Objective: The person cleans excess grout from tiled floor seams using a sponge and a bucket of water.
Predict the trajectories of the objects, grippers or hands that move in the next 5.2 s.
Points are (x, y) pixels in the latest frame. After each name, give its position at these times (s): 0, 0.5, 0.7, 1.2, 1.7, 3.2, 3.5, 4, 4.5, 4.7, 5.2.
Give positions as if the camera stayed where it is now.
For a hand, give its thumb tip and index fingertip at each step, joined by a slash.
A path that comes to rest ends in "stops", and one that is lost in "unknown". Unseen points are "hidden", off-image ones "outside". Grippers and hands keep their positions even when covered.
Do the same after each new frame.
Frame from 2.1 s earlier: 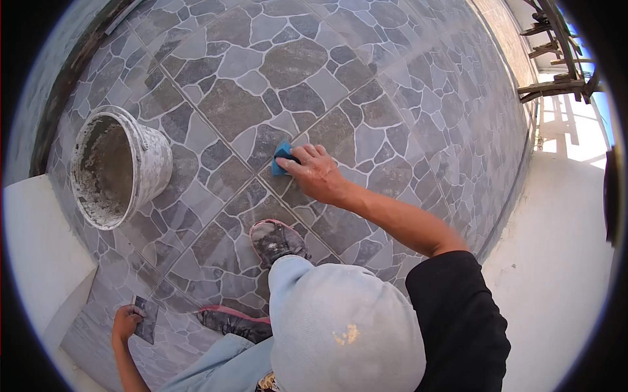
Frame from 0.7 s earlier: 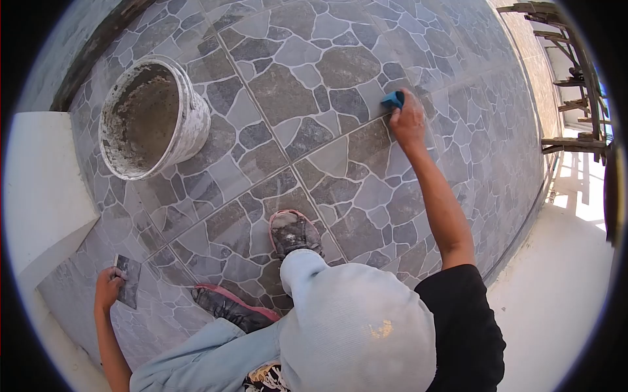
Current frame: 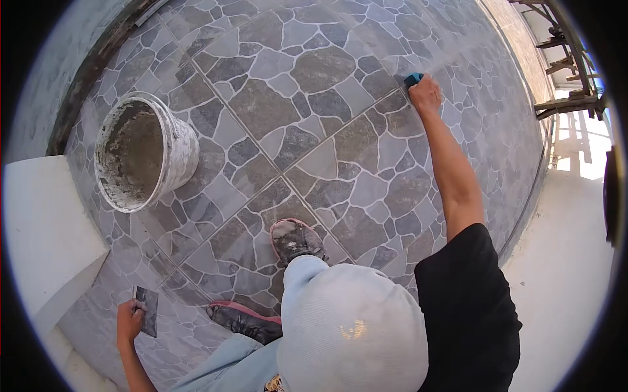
blue sponge: (413, 81) (330, 121) (398, 85) (398, 87) (336, 99) hidden (154, 128) (139, 119) (102, 131) (76, 207) (113, 230)
flat grout scraper with pale handle: (146, 311) (147, 275) (158, 289) (139, 292) (131, 277) (111, 315) (173, 320) (178, 307) (179, 308) (137, 291) (188, 303)
left hand: (139, 313)/(142, 310) (141, 277)/(146, 275) (151, 291)/(155, 289) (131, 296)/(135, 293) (124, 275)/(127, 273) (108, 317)/(113, 314) (177, 329)/(176, 319) (182, 318)/(183, 311) (180, 317)/(181, 310) (140, 299)/(140, 292) (183, 305)/(191, 304)
right hand: (406, 82)/(411, 76) (341, 126)/(333, 111) (400, 92)/(397, 81) (396, 94)/(399, 85) (345, 108)/(336, 92) (186, 134)/(171, 117) (155, 145)/(155, 124) (122, 122)/(136, 109) (98, 144)/(99, 114) (74, 216)/(68, 189) (101, 232)/(111, 211)

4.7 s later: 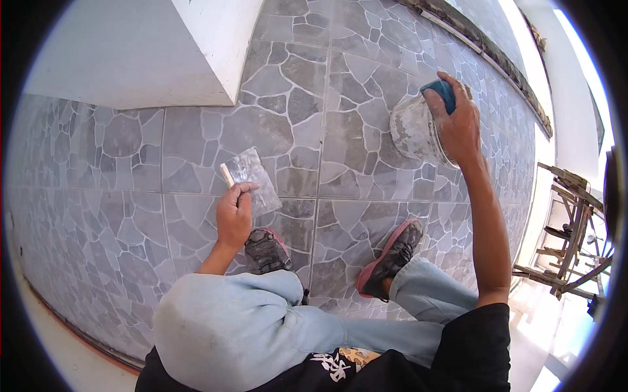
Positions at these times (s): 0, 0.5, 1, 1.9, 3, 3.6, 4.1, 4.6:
blue sponge: (440, 96) (404, 136) (329, 46) (319, 126) (349, 61) (340, 44) (275, 101) (245, 82)
flat grout scraper with pale handle: (251, 182) (357, 243) (273, 233) (271, 230) (272, 230) (269, 229) stops
left hand: (246, 194)/(255, 187) (348, 243)/(358, 246) (265, 242)/(273, 239) (263, 239)/(271, 236) stops
right hand: (430, 92)/(442, 76) (408, 125)/(402, 118) (333, 49)/(337, 41) (329, 137)/(322, 124) (357, 66)/(355, 54) (348, 51)/(348, 35) (289, 104)/(278, 94) (258, 81)/(246, 76)

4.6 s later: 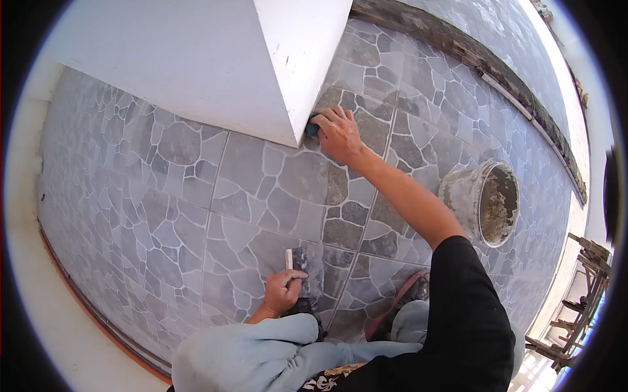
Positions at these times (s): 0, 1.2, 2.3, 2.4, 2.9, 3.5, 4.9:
blue sponge: (312, 127) (341, 46) (307, 137) (307, 149) (295, 179) (336, 66) (279, 200)
right hand: (324, 130)/(314, 122) (341, 57)/(343, 51) (318, 144)/(310, 134) (318, 154)/(310, 147) (309, 185)/(300, 180) (341, 76)/(334, 64) (295, 210)/(276, 201)

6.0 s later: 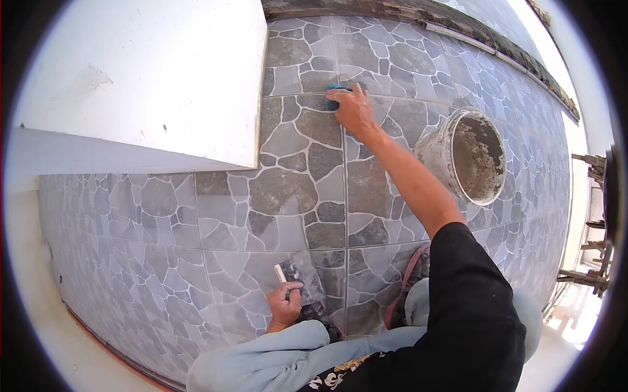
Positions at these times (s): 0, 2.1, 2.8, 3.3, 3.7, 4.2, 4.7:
blue sponge: (336, 97) (546, 78) (504, 212) (500, 211) (521, 188) (512, 101) (490, 102)
flat grout scraper with pale handle: (300, 280) (354, 242) hidden hidden hidden (502, 59) (466, 149)
grout-stained white bucket: (464, 157) (464, 157) (469, 148) (533, 144) (549, 165) stops
left hand: (294, 288)/(299, 285) (365, 229)/(350, 231) (475, 167)/(462, 171) (541, 151)/(531, 153) (555, 162)/(544, 164) (508, 69)/(496, 55) (475, 142)/(449, 110)
right hand: (336, 108)/(326, 99) (556, 95)/(548, 84) (508, 209)/(502, 203) (504, 210)/(495, 200) (525, 195)/(516, 178) (508, 109)/(507, 100) (494, 113)/(491, 108)

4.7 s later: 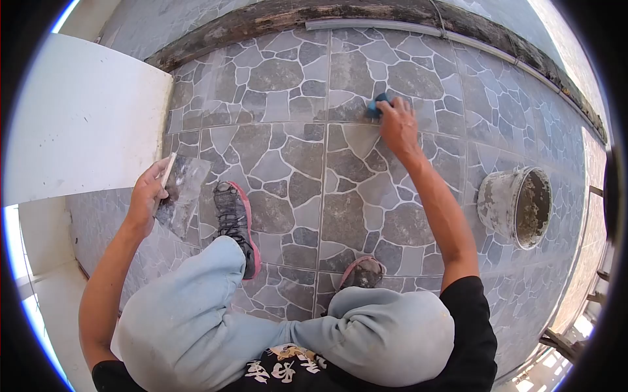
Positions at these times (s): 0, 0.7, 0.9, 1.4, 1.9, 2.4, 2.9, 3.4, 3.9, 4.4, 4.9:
blue sponge: (379, 106) (198, 128) (352, 118) (458, 122) (486, 154) (394, 156) (359, 115) (316, 120) (188, 128) (250, 124) (213, 58)
flat grout scraper with pale handle: (182, 194) (255, 213) (255, 206) (260, 196) (383, 89) (382, 81) (234, 183) (232, 185) (230, 184) (227, 190) (224, 190)
left hand: (165, 192)/(175, 160) (259, 191)/(266, 190) (253, 186)/(263, 184) (260, 180)/(265, 179) (387, 87)/(390, 77) (378, 77)/(379, 75) (230, 181)/(232, 172) (228, 188)/(229, 182) (227, 188)/(224, 167) (224, 194)/(224, 187) (221, 192)/(221, 184)
right hand: (387, 121)/(383, 114) (213, 132)/(209, 129) (362, 128)/(356, 119) (455, 127)/(457, 115) (491, 171)/(490, 148) (397, 174)/(397, 156) (366, 124)/(359, 105) (325, 126)/(313, 121) (200, 128)/(193, 126) (257, 127)/(244, 124) (217, 63)/(210, 59)

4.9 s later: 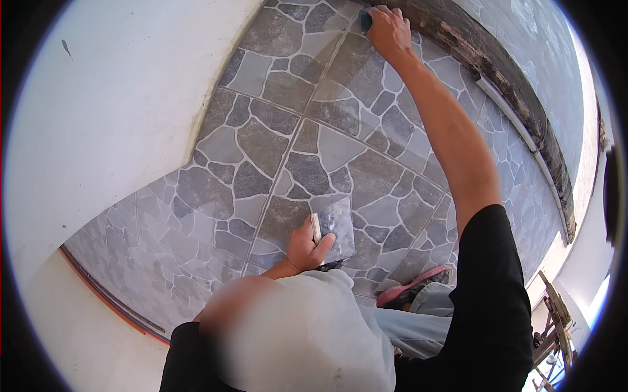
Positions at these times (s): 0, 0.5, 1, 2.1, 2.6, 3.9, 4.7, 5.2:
blue sponge: (366, 20) (330, 52) (299, 115) (285, 68) (352, 148) (332, 128) (314, 118) (458, 202)
right hand: (368, 32)/(359, 17) (344, 63)/(330, 50) (320, 114)/(306, 105) (304, 65)/(286, 55) (373, 156)/(353, 150) (339, 136)/(323, 128) (324, 129)/(311, 121) (459, 211)/(453, 202)

